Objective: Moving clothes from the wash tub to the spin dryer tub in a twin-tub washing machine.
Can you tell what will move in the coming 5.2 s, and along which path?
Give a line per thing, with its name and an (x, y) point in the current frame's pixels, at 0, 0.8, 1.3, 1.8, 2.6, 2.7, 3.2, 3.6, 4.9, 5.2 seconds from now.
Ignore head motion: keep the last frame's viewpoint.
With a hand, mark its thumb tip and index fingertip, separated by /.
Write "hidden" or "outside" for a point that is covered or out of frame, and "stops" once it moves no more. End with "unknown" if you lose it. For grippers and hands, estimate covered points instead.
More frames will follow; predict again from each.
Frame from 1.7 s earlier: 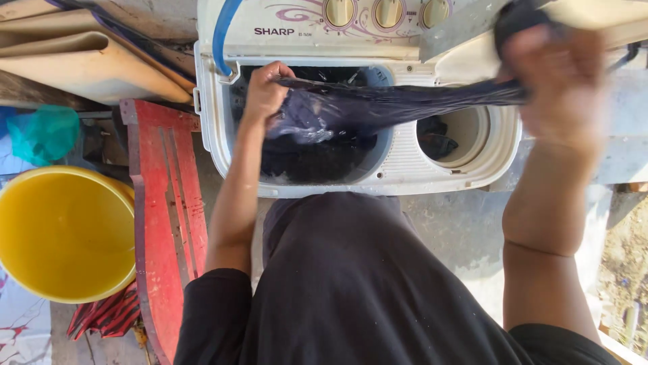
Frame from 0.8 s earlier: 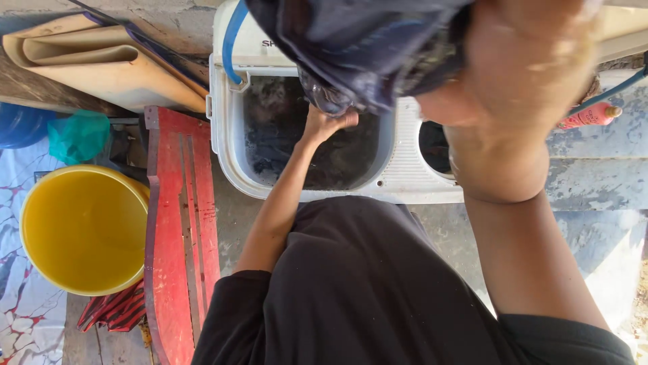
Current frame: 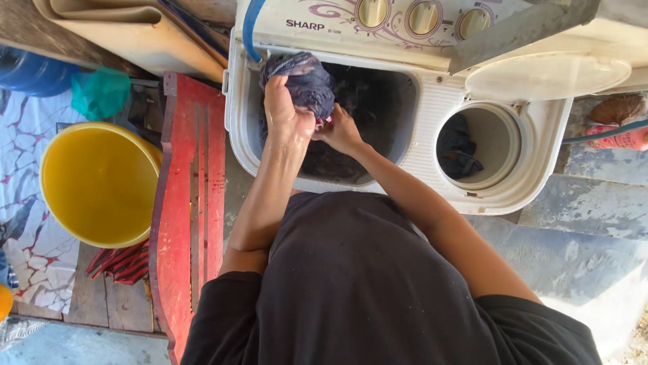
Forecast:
dark navy garment: (302, 83) (285, 114) (313, 97) (344, 67) (333, 97) (331, 90) (363, 88) (385, 111) (321, 111) (321, 109)
pink floral cloth: (322, 125) (446, 117) (353, 99) stops
left hand: (285, 67)/(295, 59) (268, 107)/(274, 102) (309, 94)/(306, 86) (303, 49)/(289, 18) (323, 105)/(321, 92) (303, 108)/(303, 83) (346, 132)/(341, 99) (347, 145)/(338, 104) (298, 74)/(308, 77) (281, 83)/(295, 84)
right hand: (313, 141)/(326, 119) (500, 107)/(496, 118) (336, 131)/(334, 54) (372, 50)/(376, 29) (343, 113)/(341, 92) (353, 99)/(355, 77) (343, 119)/(370, 81) (434, 114)/(440, 85) (328, 168)/(328, 157) (325, 155)/(318, 140)

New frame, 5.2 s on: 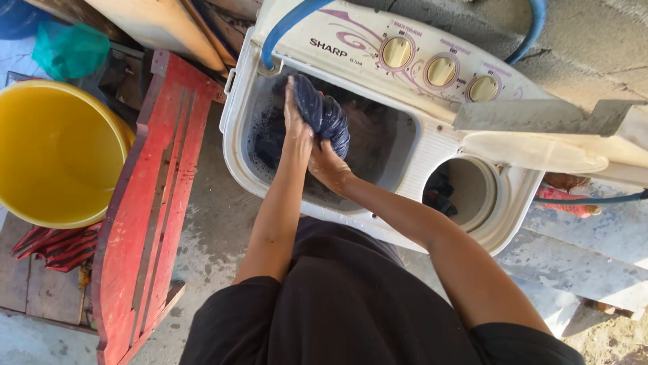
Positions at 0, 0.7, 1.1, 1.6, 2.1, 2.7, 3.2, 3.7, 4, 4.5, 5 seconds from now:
dark navy garment: (324, 117) (352, 164) (337, 136) (360, 132) (357, 145) (310, 158) (311, 133) (304, 268) (332, 185) (349, 139) (342, 157)
left hand: (289, 80)/(303, 85) (306, 138)/(387, 159) (264, 140)/(315, 119) (320, 103)/(317, 98) (375, 99)/(377, 102) (318, 119)/(321, 123) (262, 118)/(254, 103) (281, 279)/(312, 305) (254, 242)/(275, 238) (324, 103)/(325, 100) (384, 121)/(373, 124)
right hand: (316, 163)/(313, 147) (370, 172)/(404, 136) (379, 123)/(351, 123) (398, 118)/(420, 113) (331, 195)/(342, 202) (301, 209)/(298, 209) (360, 132)/(387, 112) (308, 157)/(257, 175) (377, 153)/(347, 145) (379, 144)/(399, 155) (306, 212)/(313, 215)

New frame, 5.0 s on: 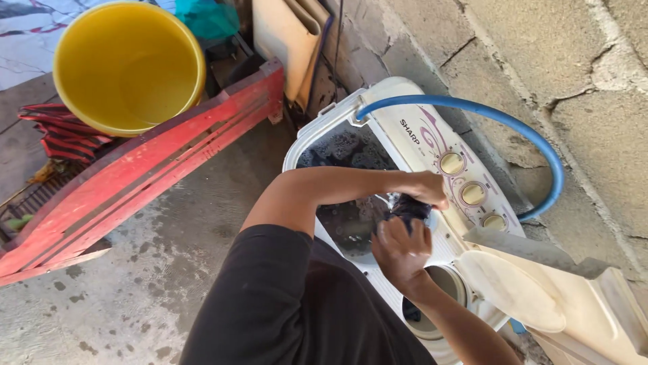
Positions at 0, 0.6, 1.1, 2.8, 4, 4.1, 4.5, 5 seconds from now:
dark navy garment: (408, 210) (375, 216) (497, 289) outside outside outside outside outside
left hand: (438, 207)/(429, 205) (399, 216)/(398, 214) (386, 232)/(388, 242) outside outside (637, 348)/outside outside (456, 309)/(458, 305)
right hand: (378, 228)/(386, 233) (340, 215)/(343, 208) (554, 306)/(548, 303) outside outside outside outside outside

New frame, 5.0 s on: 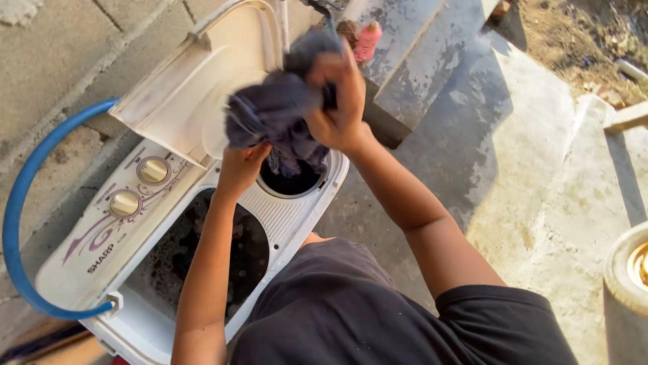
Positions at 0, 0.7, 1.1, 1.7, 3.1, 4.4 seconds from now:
dark navy garment: (281, 114) (297, 154) (300, 146) hidden (291, 134) (291, 134)
pink floral cloth: (218, 220) (218, 220) (218, 220) (218, 220) (214, 239) (237, 209)
left hand: (267, 152)/(264, 148) (218, 283)/(196, 272) (213, 315)/(203, 311) (200, 322)/(195, 319) (204, 262)/(195, 259) (223, 237)/(222, 231)
right hand: (307, 93)/(313, 82) (305, 150)/(277, 156) (298, 168)/(287, 163) (198, 219)/(206, 214) (183, 258)/(176, 259) (236, 209)/(220, 190)

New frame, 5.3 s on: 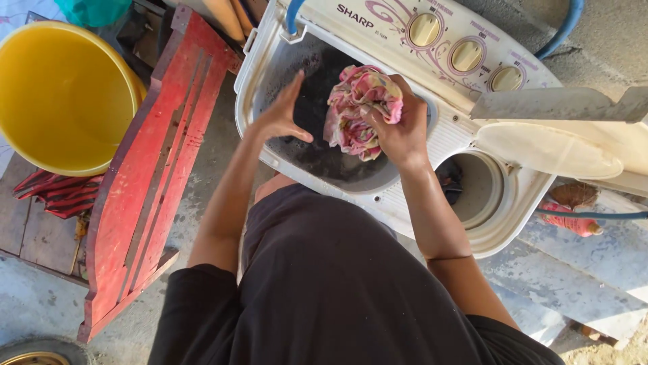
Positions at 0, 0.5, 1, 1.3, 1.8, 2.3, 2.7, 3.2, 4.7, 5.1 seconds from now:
pink floral cloth: (360, 109) (369, 126) (362, 113) (369, 103) (346, 112) (373, 113) (374, 127) (347, 125) (367, 132) (376, 167)
left hand: (316, 133)/(303, 69) (324, 78)/(329, 85) (378, 124)/(391, 64) (355, 143)/(354, 93) (369, 153)/(375, 126) (367, 119)/(373, 96) (389, 115)/(398, 117) (357, 113)/(348, 118) (367, 158)/(378, 129) (372, 195)/(412, 162)
right hand: (363, 109)/(369, 89) (402, 135)/(409, 112) (361, 115)/(366, 101) (386, 105)/(388, 84) (401, 115)/(374, 117) (416, 102)/(399, 102) (341, 178)/(337, 145) (326, 166)/(319, 163) (396, 107)/(360, 100) (374, 128)/(342, 111)

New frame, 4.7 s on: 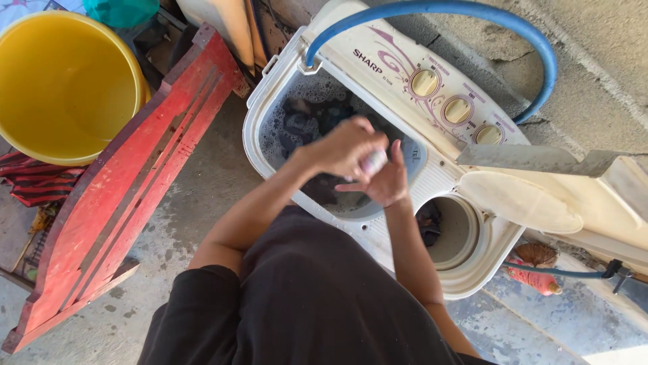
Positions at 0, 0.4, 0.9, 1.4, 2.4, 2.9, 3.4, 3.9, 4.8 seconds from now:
pink floral cloth: (371, 162) (374, 196) (402, 155) (371, 196) (422, 165) (504, 246) (494, 263) (476, 243) (429, 216)
dark blue-gray garment: (297, 129) (297, 129) (297, 129) (297, 129) (297, 129) (297, 129) (297, 129) (300, 142) (305, 163)
left hand: (370, 185)/(384, 160) (372, 219)/(411, 194) (390, 129)/(388, 126) (389, 195)/(386, 196) (377, 161)/(388, 138) (466, 233)/(471, 223) (489, 247)/(498, 235) (349, 141)/(355, 128) (287, 161)/(287, 164)
right hand: (401, 144)/(368, 134) (378, 160)/(351, 140) (407, 152)/(419, 148) (329, 207)/(330, 202) (446, 160)/(456, 165) (551, 259)/(554, 255) (542, 280)/(557, 286) (485, 255)/(500, 256) (320, 180)/(316, 168)

